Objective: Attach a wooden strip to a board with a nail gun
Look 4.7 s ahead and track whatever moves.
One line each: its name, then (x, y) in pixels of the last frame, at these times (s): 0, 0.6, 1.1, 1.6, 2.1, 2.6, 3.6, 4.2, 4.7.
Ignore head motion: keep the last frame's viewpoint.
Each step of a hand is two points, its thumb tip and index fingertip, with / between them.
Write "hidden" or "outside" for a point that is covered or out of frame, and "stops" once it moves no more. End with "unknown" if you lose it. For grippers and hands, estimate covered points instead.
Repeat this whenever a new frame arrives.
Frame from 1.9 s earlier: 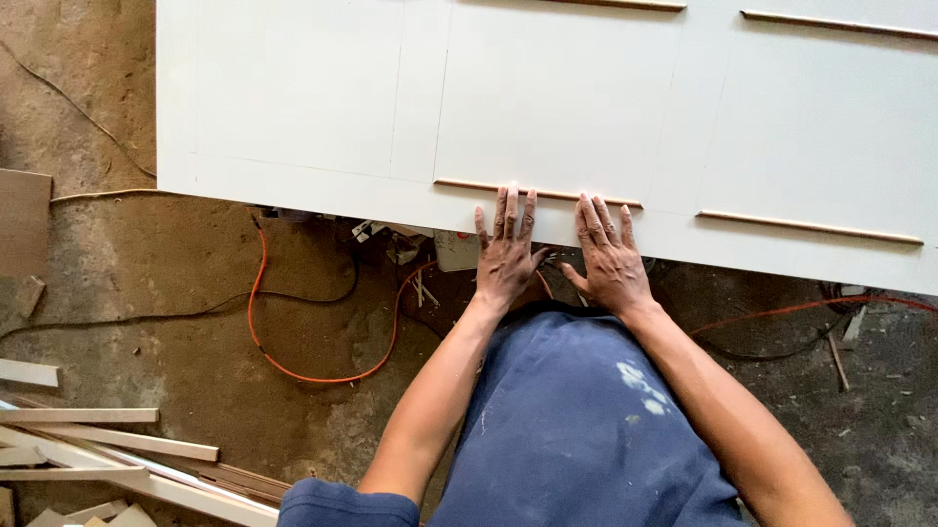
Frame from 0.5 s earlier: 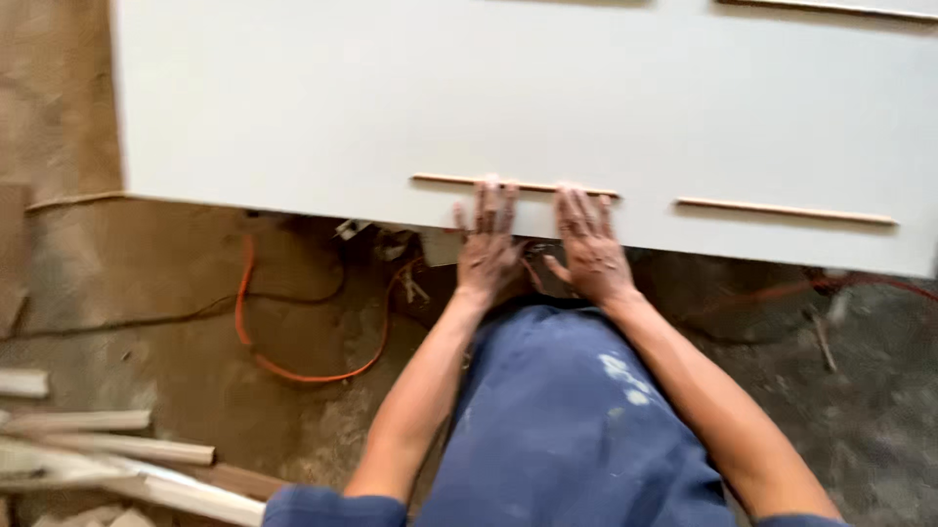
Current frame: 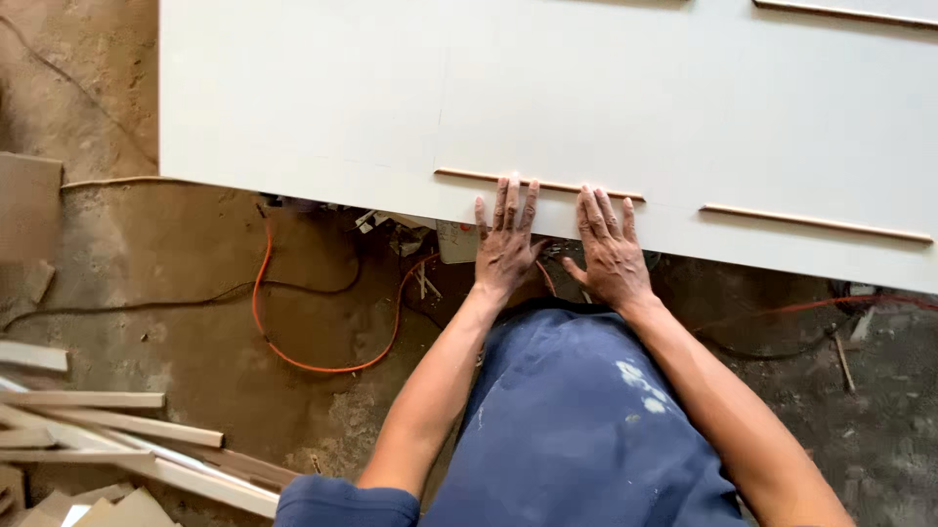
green pneumatic nail gun: hidden outside outside outside (697, 224) (634, 218) stops
left hand: (557, 243)/(538, 185) (518, 236)/(542, 187) (535, 248)/(531, 193) (549, 251)/(539, 199) (530, 250)/(524, 195) (518, 242)/(521, 199) stops
right hand: (565, 261)/(576, 198) (769, 237)/(819, 205) outside outside (717, 227)/(749, 218) (669, 216)/(689, 208) (674, 219)/(696, 211) (672, 217)/(685, 208) (668, 218)/(691, 214)

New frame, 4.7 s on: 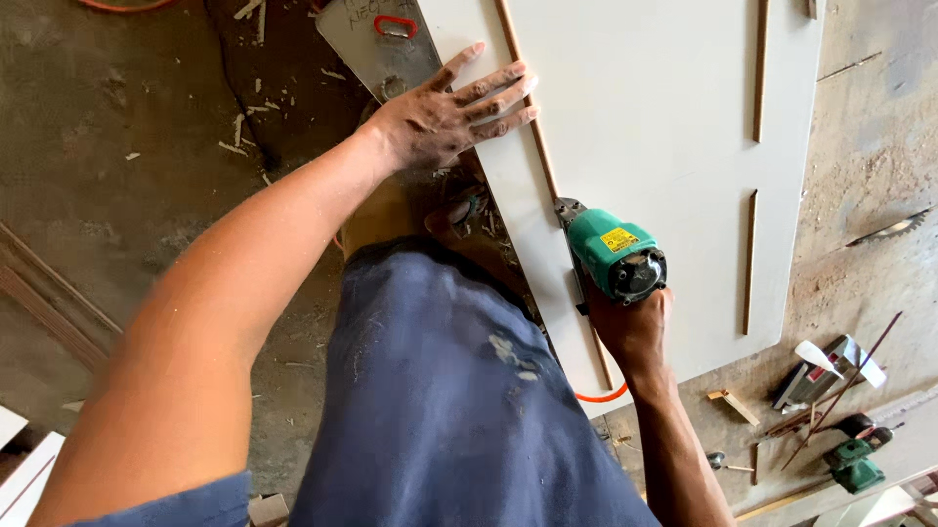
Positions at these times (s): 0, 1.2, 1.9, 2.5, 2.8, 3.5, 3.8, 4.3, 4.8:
green pneumatic nail gun: (610, 256) (602, 163) (579, 77) (571, 48) (569, 46) (568, 50) (565, 65) stops
left hand: (469, 125)/(536, 112) (444, 92)/outside (451, 25)/outside (442, 1)/outside (452, 69)/outside (455, 36)/outside (451, 9)/outside outside outside
right hand: (588, 267)/(601, 282) (568, 177)/(596, 175) (553, 97)/(569, 111) (541, 70)/(567, 68) (540, 65)/(563, 68) (527, 56)/(564, 73) (523, 68)/(567, 81) (523, 68)/(566, 86) (529, 80)/(567, 94)

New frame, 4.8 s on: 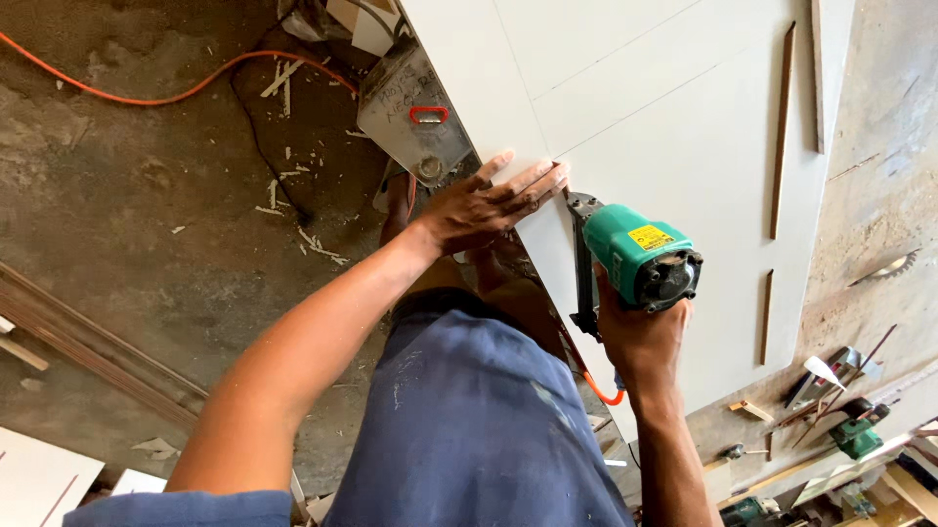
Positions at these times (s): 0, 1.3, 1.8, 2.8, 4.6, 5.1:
green pneumatic nail gun: (633, 259) (643, 323) (641, 321) (660, 337) hidden hidden
thin wooden strip: (816, 70) (816, 70) (816, 70) (816, 70) (704, 249) (393, 10)
left hand: (516, 202)/(565, 185) (546, 256)/(594, 248) (553, 249)/(598, 251) (555, 262)/(607, 258) (735, 303)/(762, 313) (505, 23)/(518, 40)
right hand: (602, 275)/(629, 273) (627, 333)/(637, 340) (626, 338)/(635, 345) (640, 342)/(661, 342) unknown

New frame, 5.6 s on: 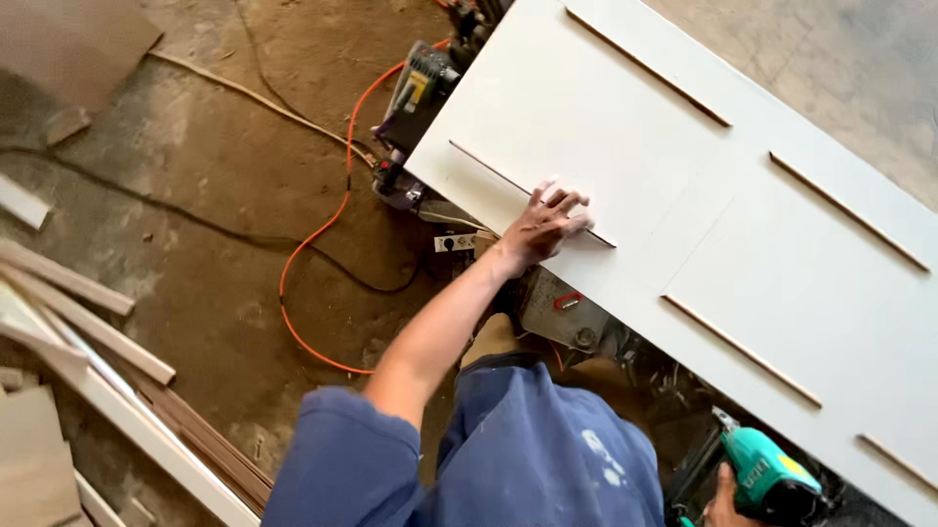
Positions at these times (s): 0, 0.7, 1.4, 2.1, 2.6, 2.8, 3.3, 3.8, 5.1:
green pneumatic nail gun: (755, 476) (759, 433) (747, 434) (743, 413) (741, 414) (742, 412) (736, 411) (733, 402) (731, 400)
left hand: (560, 222)/(585, 225) (567, 202)/(578, 208) (581, 258)/(584, 208) (585, 273)/(583, 224) (582, 276)/(582, 226) (582, 281)/(582, 228) (576, 281)/(577, 230) stops
right hand: (725, 463)/(713, 507) (725, 417)/(736, 456) (715, 420)/(736, 454) (714, 407)/(747, 430) (712, 408)/(734, 441) (712, 406)/(741, 426) (707, 402)/(734, 429) (706, 407)/(732, 426) (706, 403)/(731, 418)

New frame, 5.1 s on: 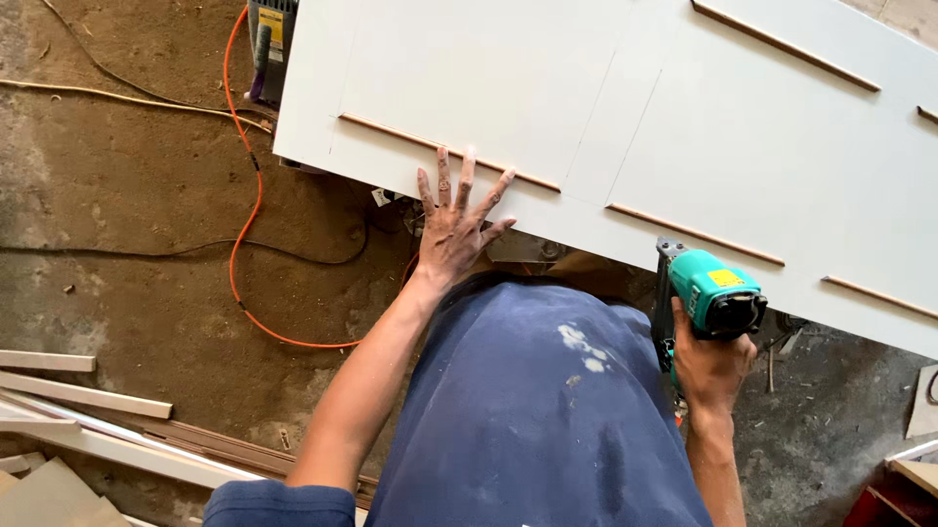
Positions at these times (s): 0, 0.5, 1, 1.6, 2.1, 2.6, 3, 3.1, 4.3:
green pneumatic nail gun: (706, 294) (708, 293) (714, 295) (708, 296) (706, 294) (709, 259) (697, 258) (695, 261) (595, 194)
right hand: (683, 305)/(710, 311) (677, 302)/(700, 324) (684, 299)/(714, 304) (679, 305)/(705, 315) (677, 303)/(703, 314) (679, 269)/(708, 275) (666, 271)/(696, 271) (666, 274)/(692, 274) (585, 217)/(610, 225)

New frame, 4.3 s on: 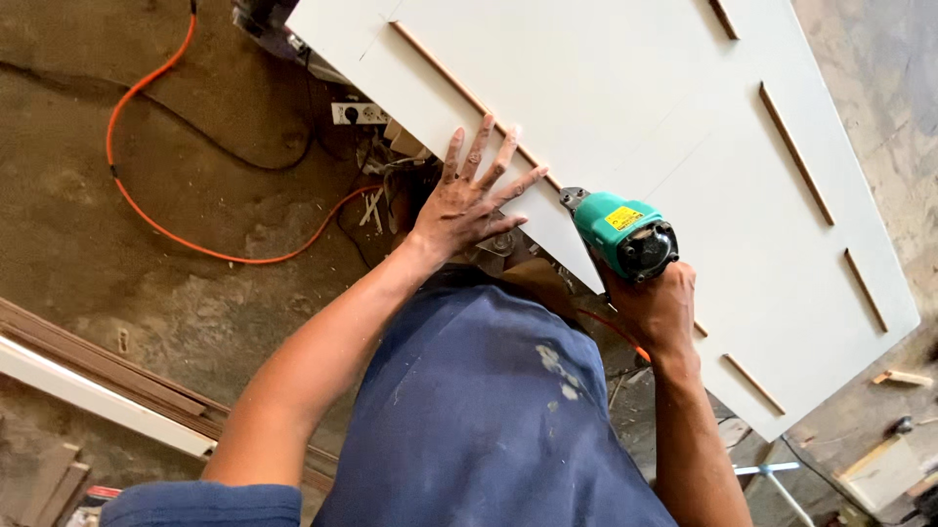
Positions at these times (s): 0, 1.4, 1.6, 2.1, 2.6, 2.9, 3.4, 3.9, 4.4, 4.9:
green pneumatic nail gun: (620, 236) (660, 242) (632, 242) (614, 230) (614, 237) (621, 225) (622, 221) (622, 225) (664, 222) (586, 169)
left hand: (529, 223)/(546, 170) (528, 219)/(546, 170) (528, 221)/(546, 170) (529, 217)/(547, 167) (528, 212)/(548, 166) (528, 213)/(546, 166) (526, 210)/(546, 165) (526, 212)/(545, 167) (524, 218)/(536, 160) (441, 146)/(416, 53)
right hand: (602, 253)/(621, 269) (641, 264)/(657, 257) (615, 265)/(635, 262) (600, 249)/(616, 264) (611, 261)/(621, 269) (621, 256)/(632, 259) (625, 248)/(639, 257) (630, 250)/(644, 255) (640, 234)/(669, 215) (561, 195)/(588, 207)

